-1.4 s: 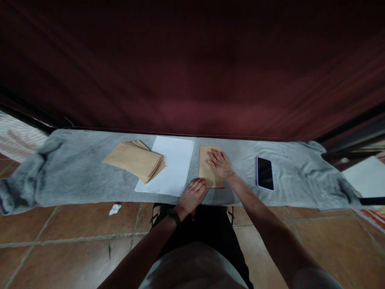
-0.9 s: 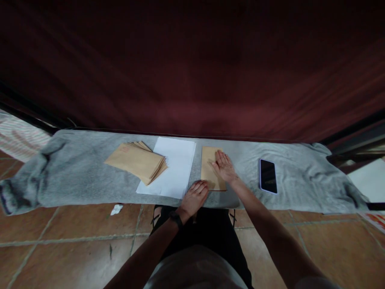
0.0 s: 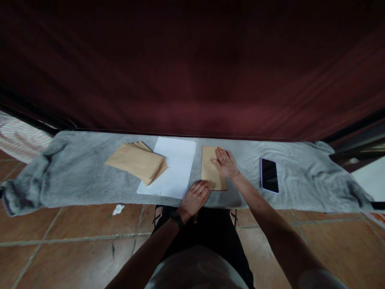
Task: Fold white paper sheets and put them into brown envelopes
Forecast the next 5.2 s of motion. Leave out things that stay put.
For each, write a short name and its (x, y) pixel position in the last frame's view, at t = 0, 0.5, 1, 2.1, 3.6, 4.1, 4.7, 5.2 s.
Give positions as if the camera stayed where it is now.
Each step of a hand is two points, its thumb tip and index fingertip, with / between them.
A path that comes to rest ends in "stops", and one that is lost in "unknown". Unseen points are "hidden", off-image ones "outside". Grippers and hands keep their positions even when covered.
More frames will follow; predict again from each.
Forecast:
left hand: (209, 193)/(211, 188) (210, 194)/(211, 189) (210, 194)/(212, 188) (209, 194)/(211, 189) (211, 200)/(213, 186) (215, 202)/(216, 187) (226, 178)/(227, 169) (224, 161)/(226, 153)
right hand: (215, 161)/(216, 151) (205, 162)/(203, 153) (212, 165)/(212, 155) (220, 192)/(216, 180) (214, 201)/(213, 188) (222, 200)/(220, 187) stops

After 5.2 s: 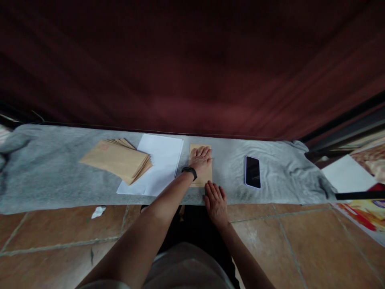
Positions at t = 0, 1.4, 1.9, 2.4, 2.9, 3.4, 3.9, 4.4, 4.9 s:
brown envelope: (200, 165) hidden (208, 160) (204, 167) stops
right hand: (206, 197)/(205, 184) (206, 197)/(205, 185) (210, 187)/(207, 180) (204, 190)/(198, 193) (207, 197)/(204, 185) (208, 173)/(205, 162) (202, 160)/(201, 150) (195, 167)/(191, 158) (197, 181)/(190, 173)

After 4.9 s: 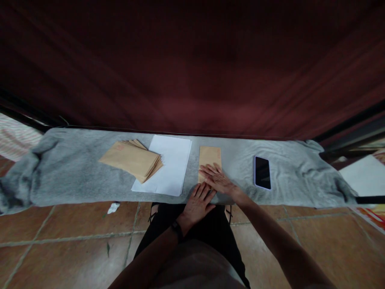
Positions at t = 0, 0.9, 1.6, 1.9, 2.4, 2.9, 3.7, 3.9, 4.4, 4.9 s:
left hand: (215, 206)/(216, 191) (214, 209)/(212, 190) (211, 207)/(209, 189) (209, 208)/(207, 190) (223, 184)/(223, 173) (221, 164)/(221, 154) (210, 196)/(212, 183) (208, 201)/(207, 186) (209, 206)/(209, 188) (208, 206)/(209, 189)
right hand: (206, 180)/(199, 173) (214, 204)/(216, 187) (215, 206)/(214, 191) (215, 206)/(214, 191) (217, 204)/(213, 192) (217, 202)/(214, 189) (218, 201)/(215, 189) (220, 198)/(219, 186) (215, 203)/(214, 190) (216, 201)/(215, 189)

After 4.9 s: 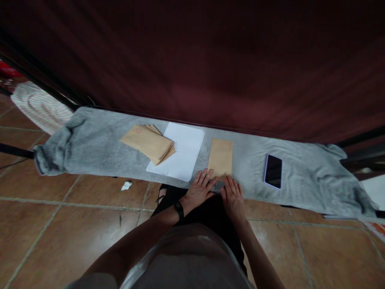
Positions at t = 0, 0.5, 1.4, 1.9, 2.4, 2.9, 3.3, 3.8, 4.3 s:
brown envelope: (220, 159) (220, 159) (222, 158) (248, 156) (248, 159) stops
left hand: (214, 194)/(218, 178) (215, 192)/(218, 177) (213, 190)/(219, 176) (213, 190)/(218, 177) (213, 189)/(218, 177) (212, 190)/(217, 179) (205, 178)/(207, 167) (145, 153)/(141, 151) (147, 147)/(144, 149)
right hand: (223, 190)/(224, 179) (232, 185)/(232, 177) (230, 175)/(229, 176) (258, 171)/(256, 173) (258, 177)/(262, 176) (229, 175)/(229, 167) (227, 176)/(229, 168) (197, 161)/(197, 160) (193, 158)/(195, 158)

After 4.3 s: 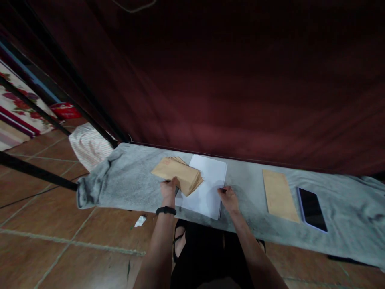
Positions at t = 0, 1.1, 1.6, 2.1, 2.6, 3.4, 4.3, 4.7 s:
stack of brown envelopes: (178, 174) (165, 182) stops
white paper sheet: (204, 186) (200, 182) (214, 182) (242, 191) stops
left hand: (176, 178)/(174, 181) (158, 181)/(155, 179) (175, 191)/(174, 185) (231, 217)/(233, 204) (240, 220)/(241, 210) (233, 193)/(228, 181) (233, 199)/(230, 186) (238, 218)/(236, 202)
right hand: (221, 189)/(222, 190) (214, 178)/(216, 179) (229, 181)/(228, 186) (257, 191)/(259, 197) (259, 189)/(259, 184) (241, 197)/(243, 186) (245, 200)/(250, 189) (251, 215)/(257, 201)

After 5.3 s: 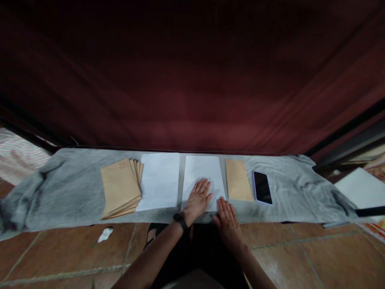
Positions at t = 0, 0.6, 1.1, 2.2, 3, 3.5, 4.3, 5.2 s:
white paper sheet: (203, 182) (203, 182) (203, 182) (203, 182) (203, 182) (202, 182) (204, 203) (203, 201)
left hand: (211, 195)/(210, 183) (201, 177)/(203, 169) (200, 169)/(198, 161) (205, 206)/(207, 194) (192, 215)/(202, 204) (192, 211)/(201, 204) (168, 233)/(188, 216) (181, 217)/(188, 214)
right hand: (215, 218)/(218, 202) (205, 179)/(203, 172) (206, 169)/(208, 161) (207, 171)/(208, 163) (213, 211)/(211, 197) (212, 216)/(211, 201) (230, 233)/(219, 226) (226, 218)/(220, 213)

